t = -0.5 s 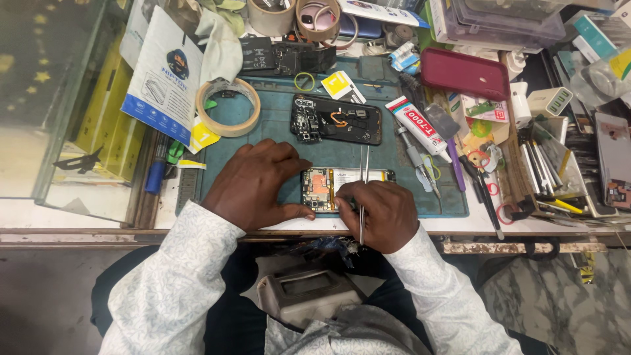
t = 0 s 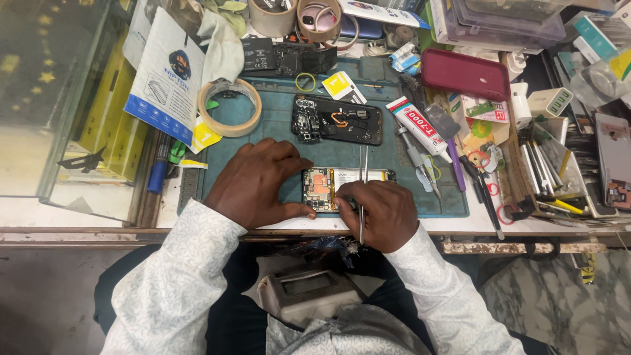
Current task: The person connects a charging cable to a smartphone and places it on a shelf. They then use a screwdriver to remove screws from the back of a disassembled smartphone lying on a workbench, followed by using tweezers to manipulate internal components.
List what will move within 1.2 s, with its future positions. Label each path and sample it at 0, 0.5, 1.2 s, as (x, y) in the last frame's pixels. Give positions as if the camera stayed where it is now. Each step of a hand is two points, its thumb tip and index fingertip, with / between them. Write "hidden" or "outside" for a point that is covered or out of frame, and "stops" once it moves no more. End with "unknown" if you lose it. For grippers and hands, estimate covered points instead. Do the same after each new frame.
metal tweezers: (362, 195) (379, 201) (548, 180)
right hand: (337, 200)/(343, 197) (351, 201)/(356, 188) (588, 204)/(545, 145)

